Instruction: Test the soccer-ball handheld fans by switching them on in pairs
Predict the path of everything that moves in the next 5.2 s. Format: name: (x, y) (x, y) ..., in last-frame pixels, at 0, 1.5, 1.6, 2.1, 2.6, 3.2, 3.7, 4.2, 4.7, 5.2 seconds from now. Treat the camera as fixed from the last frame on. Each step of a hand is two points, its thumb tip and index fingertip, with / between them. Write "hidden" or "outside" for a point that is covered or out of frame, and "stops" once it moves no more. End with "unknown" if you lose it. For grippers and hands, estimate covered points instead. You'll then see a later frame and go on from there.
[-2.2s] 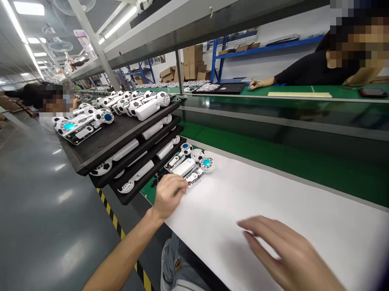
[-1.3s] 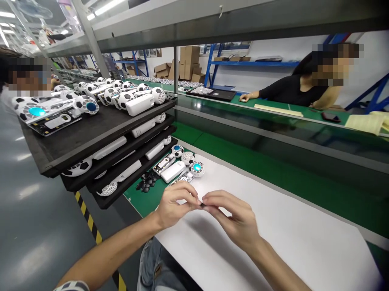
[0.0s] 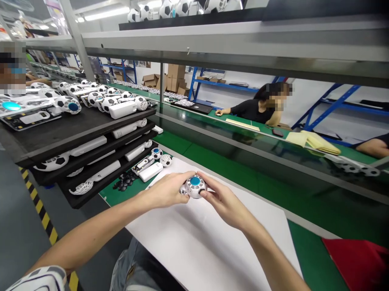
soccer-ball handheld fan: (194, 186) (109, 232) (102, 232) (109, 211) (146, 207) (179, 210) (182, 212) (181, 223) (180, 217) (182, 214)
small black pentagon piece: hidden hidden (117, 185) (135, 190) (169, 207) (182, 195) (195, 194) (193, 200) hidden hidden
left hand: (187, 197)/(199, 182) (123, 231)/(125, 217) (116, 229)/(118, 219) (120, 203)/(123, 196) (165, 205)/(160, 187) (190, 195)/(170, 167) (185, 187)/(175, 171) (192, 189)/(185, 179) (201, 207)/(191, 179) (202, 209)/(189, 178)
right hand: (200, 190)/(194, 172) (126, 187)/(121, 184) (124, 186)/(119, 187) (144, 193)/(135, 192) (175, 211)/(168, 212) (183, 195)/(186, 199) (194, 196)/(196, 184) (196, 199)/(197, 200) (193, 202)/(193, 177) (196, 201)/(197, 177)

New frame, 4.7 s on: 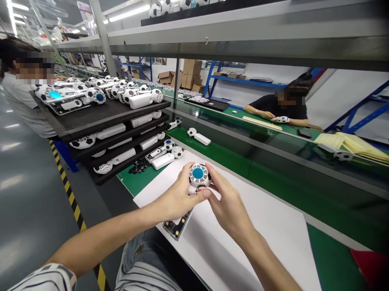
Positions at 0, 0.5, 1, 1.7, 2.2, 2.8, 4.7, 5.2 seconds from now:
soccer-ball handheld fan: (190, 196) (191, 195) (202, 199) (217, 194) (229, 207) (234, 204) (278, 149) (296, 165)
soccer-ball handheld fan: (199, 137) (199, 137) (199, 137) (199, 137) (199, 137) (199, 137) (270, 155) (342, 147)
soccer-ball handheld fan: (174, 124) (174, 124) (174, 124) (174, 124) (174, 124) (174, 124) (174, 124) (223, 145)
left hand: (211, 189)/(202, 165) (212, 192)/(200, 165) (218, 195)/(212, 169) (224, 192)/(218, 184) (221, 194)/(220, 191) (236, 236)/(226, 194) (257, 153)/(258, 146) (234, 146)/(228, 143)
right hand: (203, 186)/(204, 163) (206, 187)/(208, 165) (214, 191)/(214, 168) (228, 176)/(233, 152) (228, 174)/(236, 151) (259, 168)/(251, 147) (269, 150)/(263, 154) (335, 150)/(331, 148)

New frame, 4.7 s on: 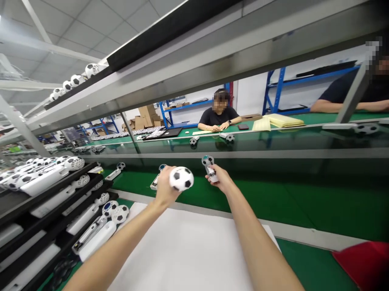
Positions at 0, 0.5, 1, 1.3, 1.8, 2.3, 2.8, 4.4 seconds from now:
soccer-ball handheld fan: (178, 179) (199, 189) stops
soccer-ball handheld fan: (210, 169) (231, 149) (228, 138) (213, 133) (179, 146) (180, 146) (193, 142) (245, 154)
soccer-ball handheld fan: (157, 179) (160, 182) (177, 169) (172, 149) (162, 156) (172, 155) (175, 153) (181, 169)
left hand: (188, 179)/(185, 171) (181, 174)/(176, 172) (180, 169)/(181, 170) (169, 159)/(155, 141) (135, 159)/(143, 143) (141, 163)/(153, 141) (146, 163)/(150, 141) (176, 169)/(170, 164)
right hand: (206, 165)/(206, 171) (232, 152)/(228, 152) (228, 149)/(224, 136) (207, 149)/(215, 123) (179, 159)/(175, 142) (172, 162)/(174, 140) (176, 155)/(186, 132) (210, 147)/(211, 148)

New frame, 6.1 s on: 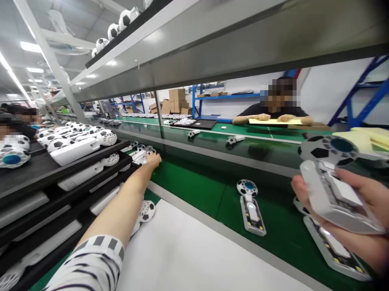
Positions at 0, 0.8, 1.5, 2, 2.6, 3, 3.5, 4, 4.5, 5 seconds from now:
soccer-ball handheld fan: (334, 184) hidden hidden hidden hidden hidden hidden hidden (318, 253) hidden
soccer-ball handheld fan: (150, 154) (210, 173) hidden hidden hidden hidden hidden (280, 233) hidden hidden
soccer-ball handheld fan: hidden (133, 162) (133, 162) (133, 162) (133, 162) (133, 162) (133, 162) (133, 162) (133, 162) (170, 164)
soccer-ball handheld fan: hidden (140, 169) (140, 169) (140, 169) (140, 169) (140, 169) (140, 169) (140, 169) (140, 169) (169, 183)
left hand: (169, 153)/(166, 152) (204, 171)/(209, 178) (255, 188)/(234, 141) unknown
right hand: (328, 169)/(308, 170) outside/(361, 156) unknown

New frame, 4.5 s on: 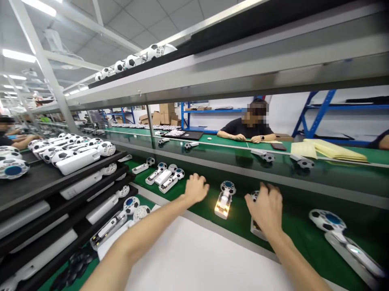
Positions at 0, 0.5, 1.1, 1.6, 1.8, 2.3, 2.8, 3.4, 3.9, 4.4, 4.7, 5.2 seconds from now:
soccer-ball handheld fan: (165, 175) (170, 172) (186, 177) hidden hidden hidden hidden (248, 163) hidden (238, 191) (250, 207) outside
soccer-ball handheld fan: (171, 179) (191, 181) (220, 184) (374, 184) (365, 175) (311, 173) (304, 175) (294, 176) (373, 217) outside (279, 213) (285, 204)
soccer-ball handheld fan: (156, 173) (156, 173) (156, 173) (156, 173) (156, 173) (156, 173) (156, 173) (156, 173) (156, 173) (156, 173) (156, 173) (217, 192)
left hand: (208, 185)/(203, 181) (173, 177)/(172, 173) (191, 172)/(194, 176) (207, 167)/(223, 157) (224, 181)/(226, 159) (239, 188)/(221, 149) (251, 190)/(226, 150) (252, 189)/(230, 152) (217, 167)/(209, 172) (247, 186)/(234, 184) (256, 202)/(246, 195) (215, 200)/(209, 186)

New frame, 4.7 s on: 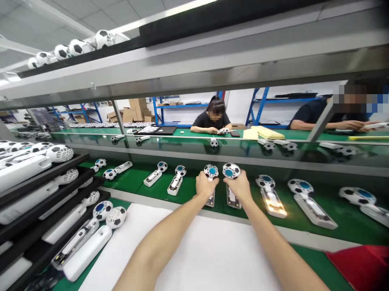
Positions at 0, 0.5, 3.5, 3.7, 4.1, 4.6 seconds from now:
soccer-ball handheld fan: (210, 184) (329, 215) stops
soccer-ball handheld fan: (232, 184) (238, 176) hidden hidden (351, 213) (351, 213)
soccer-ball handheld fan: (156, 174) (156, 174) (201, 179) (210, 177) (233, 170) (210, 177)
soccer-ball handheld fan: (118, 170) (118, 170) hidden (150, 174) (153, 168) (143, 187)
left hand: (218, 180)/(211, 176) (188, 186)/(182, 174) (164, 174)/(162, 167) (168, 173)/(164, 166) (158, 162)/(154, 156) (140, 190)/(137, 182)
right hand: (225, 176)/(231, 171) (228, 175)/(230, 166) (204, 184)/(205, 183) unknown

